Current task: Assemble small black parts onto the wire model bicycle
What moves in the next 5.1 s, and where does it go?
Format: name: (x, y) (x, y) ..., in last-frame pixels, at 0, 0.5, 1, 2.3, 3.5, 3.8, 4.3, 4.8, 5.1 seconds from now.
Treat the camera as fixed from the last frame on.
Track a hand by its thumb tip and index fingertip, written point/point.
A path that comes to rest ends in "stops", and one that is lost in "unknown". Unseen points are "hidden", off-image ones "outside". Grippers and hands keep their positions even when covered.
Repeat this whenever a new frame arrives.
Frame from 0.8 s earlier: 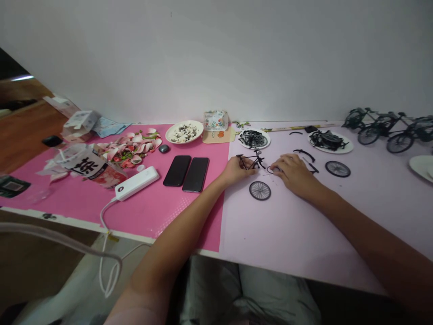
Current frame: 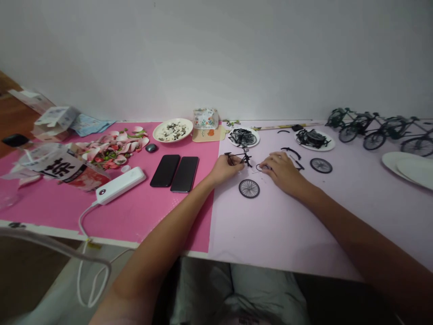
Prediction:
black model bicycle frame: (239, 158) (240, 158) (240, 158) (237, 154) (244, 156) (243, 157) (244, 156) (233, 149) (233, 149)
black spoked model wheel: (321, 165) (321, 165) (321, 165) (318, 165) (266, 160) (265, 161) (264, 160) (253, 151) (253, 151)
left hand: (247, 166)/(240, 166) (250, 167)/(243, 166) (251, 167)/(243, 166) (246, 161)/(243, 161) (260, 164)/(253, 163) (260, 166)/(253, 165) (260, 165)/(254, 165) (250, 156)/(242, 156) (249, 156)/(243, 157)
right hand: (262, 169)/(258, 168) (262, 169)/(257, 167) (262, 168)/(257, 169) (310, 163)/(317, 157) (265, 160)/(266, 154) (264, 161)/(266, 156) (265, 158)/(264, 155) (265, 174)/(258, 171) (261, 173)/(252, 175)

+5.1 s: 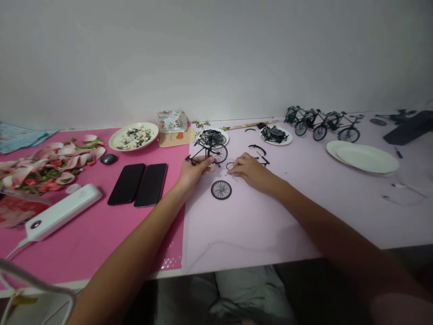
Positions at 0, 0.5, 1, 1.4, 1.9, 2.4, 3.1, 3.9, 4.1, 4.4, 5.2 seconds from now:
black model bicycle frame: (202, 153) (203, 153) (203, 154) (203, 154) (203, 155) (204, 154) (207, 157) (212, 159) stops
black spoked model wheel: (219, 153) (219, 155) (219, 155) (220, 155) (220, 155) (221, 155) (224, 157) (229, 160) stops
left hand: (218, 158)/(213, 159) (218, 159)/(213, 159) (218, 159)/(213, 159) (218, 160)/(214, 160) (218, 160)/(213, 161) (219, 159)/(213, 161) (220, 159)/(218, 162) (226, 164)/(223, 165) (227, 164)/(224, 165) (229, 166)/(225, 166) (230, 168)/(226, 167)
right hand: (232, 173)/(224, 176) (234, 171)/(233, 175) (237, 164)/(236, 167) (231, 177)/(233, 178) (229, 175)/(230, 178) (231, 167)/(224, 170) (230, 161)/(228, 163) (230, 160)/(233, 160) (230, 161)/(232, 160) (232, 161)/(233, 160) (232, 159)/(234, 153)

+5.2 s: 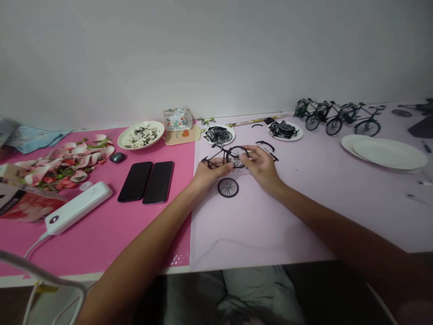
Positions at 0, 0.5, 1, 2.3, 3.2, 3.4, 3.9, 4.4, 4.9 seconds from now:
black model bicycle frame: (219, 156) (218, 156) (218, 156) (209, 152) (211, 154) (211, 153) (218, 159) stops
black spoked model wheel: (237, 157) (238, 157) (238, 157) (225, 150) (227, 152) (226, 152) (235, 155) stops
left hand: (237, 165)/(232, 164) (237, 165)/(231, 163) (237, 165)/(232, 164) (225, 157)/(219, 157) (225, 158)/(220, 161) (226, 159)/(220, 162) (233, 163)/(229, 165) (235, 164)/(231, 167) (235, 164)/(230, 169)
right hand: (239, 155)/(241, 149) (240, 154)/(241, 150) (243, 152)/(242, 151) (236, 165)/(234, 167) (240, 158)/(236, 158) (242, 155)/(240, 152) (242, 158)/(242, 151) (241, 158)/(240, 156) (239, 160)/(240, 161)

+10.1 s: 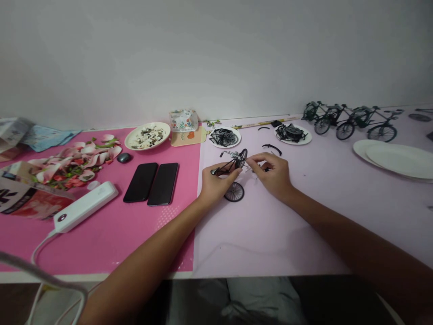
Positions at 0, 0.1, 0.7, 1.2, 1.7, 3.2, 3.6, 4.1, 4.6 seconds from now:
right hand: (248, 161)/(248, 163) (248, 160)/(248, 164) (257, 154)/(253, 162) (252, 156)/(251, 157) (251, 156)/(251, 157) (246, 162)/(250, 169) (247, 161)/(249, 172) (246, 162)/(249, 171) (245, 164)/(249, 168)

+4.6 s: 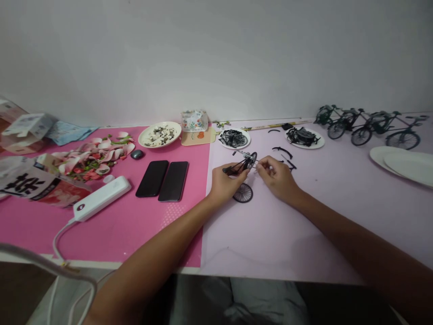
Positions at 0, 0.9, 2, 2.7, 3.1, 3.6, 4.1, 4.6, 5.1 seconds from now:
black model bicycle frame: (237, 167) (238, 168) (246, 174) (246, 185) (248, 189) (249, 196) (246, 197) stops
black spoked model wheel: (252, 162) (253, 160) (260, 153) (254, 162) (255, 166) (261, 175) stops
left hand: (250, 170)/(246, 170) (251, 171)/(247, 171) (243, 176)/(253, 157) (257, 163)/(248, 160) (264, 172)/(253, 171) (267, 185)/(256, 180) stops
right hand: (255, 165)/(259, 170) (258, 163)/(260, 173) (264, 154)/(262, 162) (256, 163)/(253, 166) (254, 167)/(252, 167) unknown

